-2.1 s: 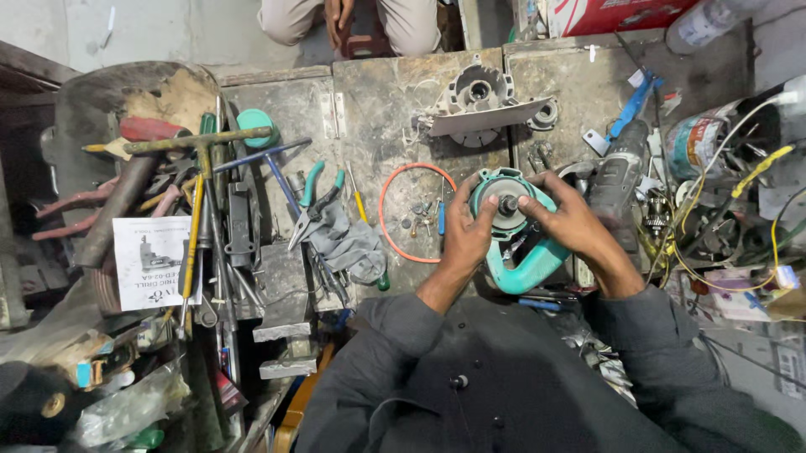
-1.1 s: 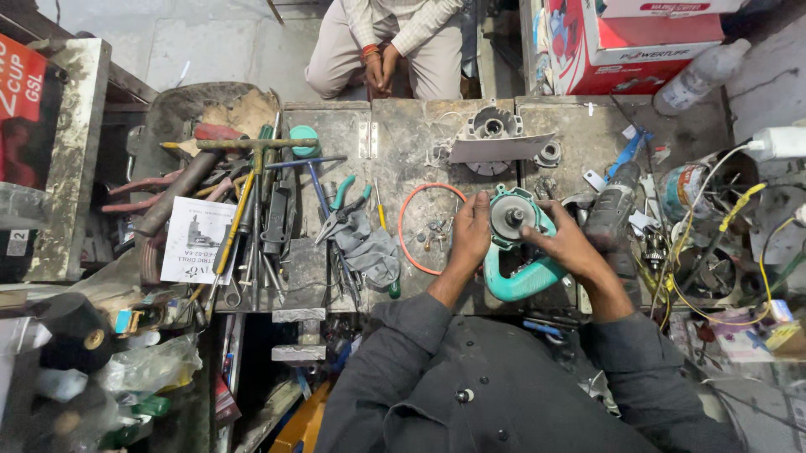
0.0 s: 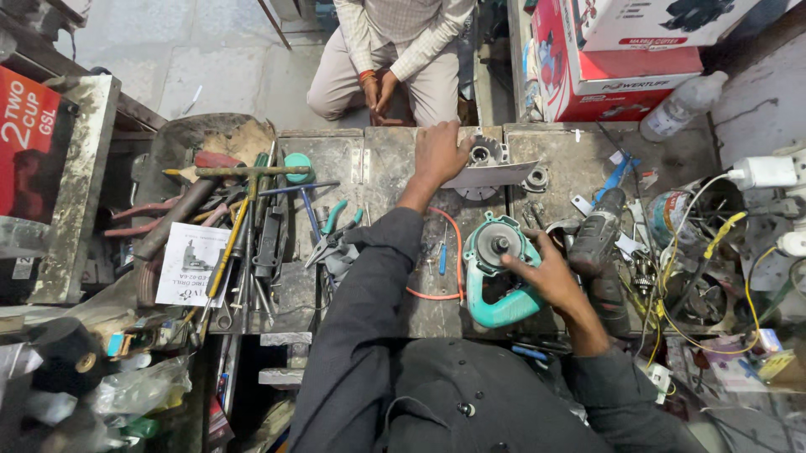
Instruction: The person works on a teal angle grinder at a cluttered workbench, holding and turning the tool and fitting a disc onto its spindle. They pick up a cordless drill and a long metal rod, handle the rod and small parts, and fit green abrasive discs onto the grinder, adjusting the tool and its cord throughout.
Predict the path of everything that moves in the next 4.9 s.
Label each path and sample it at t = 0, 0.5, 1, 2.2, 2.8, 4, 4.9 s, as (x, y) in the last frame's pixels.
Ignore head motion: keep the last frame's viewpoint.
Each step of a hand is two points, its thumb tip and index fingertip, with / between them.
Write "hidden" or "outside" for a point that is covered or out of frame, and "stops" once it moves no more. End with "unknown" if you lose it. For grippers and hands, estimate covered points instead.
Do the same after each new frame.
teal power tool body with handle: (501, 268) (493, 275) (488, 280) (497, 270) (502, 266) stops
grey metal guard housing with base plate: (482, 167) (478, 180) (463, 186) (396, 192) stops
left hand: (472, 135)/(457, 127) (462, 175)/(445, 177) (466, 151)/(439, 161) (406, 200)/(373, 163) (396, 162)/(376, 158) (397, 161)/(374, 169) (394, 175)/(378, 170)
right hand: (507, 257)/(520, 234) (509, 250)/(512, 239) (495, 266)/(506, 240) (519, 247)/(514, 236) (524, 242)/(518, 232) stops

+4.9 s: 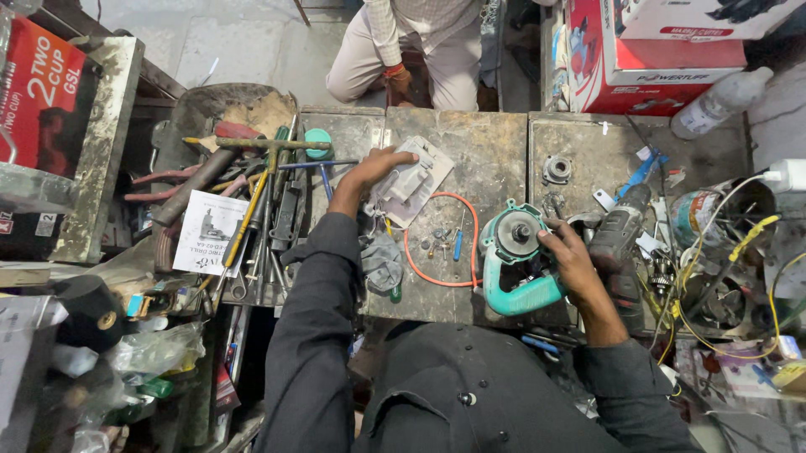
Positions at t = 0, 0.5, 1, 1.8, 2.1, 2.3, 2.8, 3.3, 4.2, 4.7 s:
teal power tool body with handle: (519, 258) (520, 259) (517, 258) (512, 256) (511, 248) (509, 243) (445, 211) (430, 221) stops
grey metal guard housing with base plate: (411, 180) (422, 184) (438, 190) (430, 190) (413, 183) (393, 154) (369, 168) (397, 160) (413, 160) (418, 157)
left hand: (412, 159)/(396, 153) (439, 179)/(421, 146) (465, 208)/(435, 152) (444, 197)/(411, 154) (428, 184)/(389, 146) (410, 175)/(366, 125) (393, 190)/(351, 136) (420, 189)/(372, 125) (430, 195)/(393, 125) (439, 190)/(399, 127)
right hand: (544, 235)/(537, 225) (545, 235)/(539, 227) (544, 234)/(537, 226) (531, 251)/(531, 227) (532, 242)/(526, 221) (531, 235)/(523, 211) (464, 200)/(458, 177) (456, 184)/(441, 174) (461, 177)/(441, 172) (463, 176)/(442, 176)

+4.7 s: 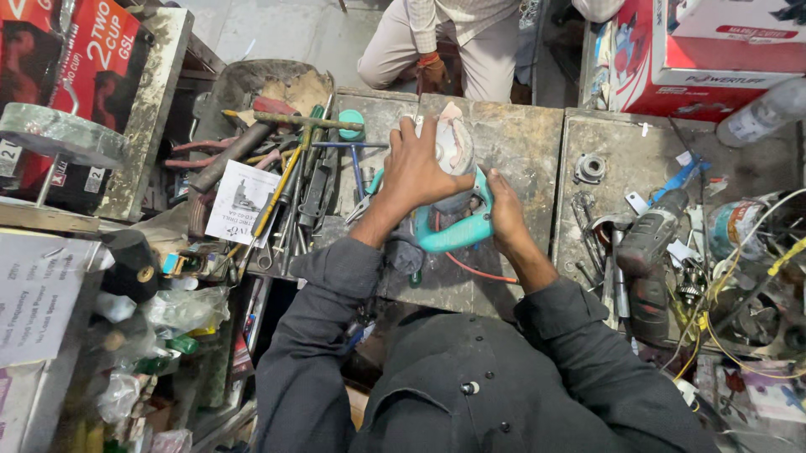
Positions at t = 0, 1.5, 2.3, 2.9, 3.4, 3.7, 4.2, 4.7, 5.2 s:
teal power tool body with handle: (460, 214) (462, 216) (466, 216) (471, 211) (579, 226) (583, 232) (525, 189) (466, 180) (449, 190)
grey metal guard housing with base plate: (450, 148) (460, 154) (458, 156) (450, 154) (544, 172) (556, 181) (491, 167) hidden hidden
left hand: (468, 183)/(432, 117) (490, 192)/(441, 114) (483, 197)/(454, 121) (476, 180)/(450, 117) (529, 188)/(520, 141) (524, 193)/(526, 164) (459, 166)/(483, 162) (420, 180)/(453, 167) (438, 188)/(429, 176)
right hand: (492, 171)/(469, 170) (505, 175)/(484, 167) (489, 200)/(497, 169) (446, 213)/(464, 159) (580, 217)/(605, 165) (592, 257)/(605, 184) (551, 220)/(529, 149) (499, 197)/(471, 144) (489, 191)/(460, 150)

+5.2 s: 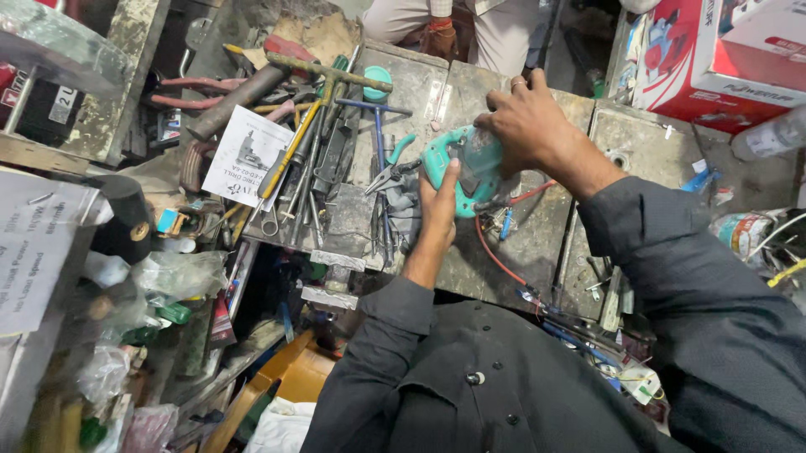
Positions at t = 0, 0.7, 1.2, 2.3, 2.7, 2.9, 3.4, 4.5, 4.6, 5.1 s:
teal power tool body with handle: (466, 166) (453, 157) (448, 160) (460, 153) (461, 154) (459, 154) (451, 155) (441, 151) stops
orange power cord: (489, 249) (532, 170) (523, 177) stops
left hand: (455, 163)/(444, 149) (416, 171)/(414, 161) (414, 172)/(412, 160) (422, 166)/(420, 155) (424, 166)/(421, 153) (421, 167)/(417, 155) (415, 172)/(414, 162) (404, 171)/(406, 161) stops
right hand: (509, 173)/(486, 125) (549, 168)/(555, 139) (497, 214)/(506, 205) (490, 172)/(497, 171) (486, 180)/(500, 178) (485, 186)/(497, 182) (505, 209)/(510, 201) (496, 118)/(499, 106) (487, 128)/(482, 112) (487, 124)/(479, 108)

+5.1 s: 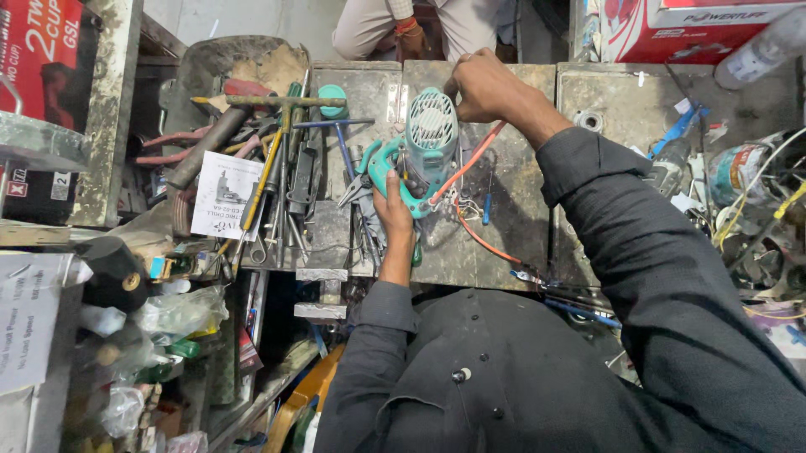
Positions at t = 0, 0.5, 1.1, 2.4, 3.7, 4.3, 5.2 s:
black cordless drill: (667, 170) (667, 170) (667, 170) (667, 170) (667, 170) (667, 170) (648, 199)
left hand: (390, 174)/(395, 167) (390, 174)/(396, 169) (393, 175)/(398, 169) (444, 226)/(433, 213) (399, 160)/(398, 148) (399, 151)/(385, 133) (409, 146)/(403, 134)
right hand: (456, 112)/(445, 97) (457, 114)/(449, 102) (476, 102)/(472, 92) (483, 228)/(489, 224) (532, 230)/(535, 224) (671, 233)/(681, 225) (642, 226)/(685, 185)

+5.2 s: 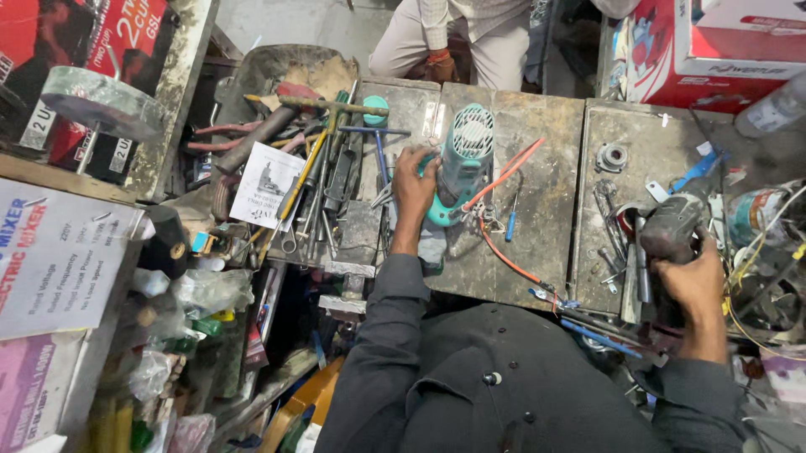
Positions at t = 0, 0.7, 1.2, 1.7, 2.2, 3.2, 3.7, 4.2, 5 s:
black cordless drill: (671, 229) (675, 200) (499, 99) (472, 71) (462, 71) (476, 69) (453, 80) (482, 84) (608, 196)
right hand: (657, 264)/(700, 228) (681, 253)/(671, 195) (551, 121)/(547, 96) (528, 117)/(524, 96) (523, 118)/(520, 98) (524, 118)/(525, 99) (517, 117)/(520, 97) (514, 120)/(519, 100) (607, 242)/(634, 182)

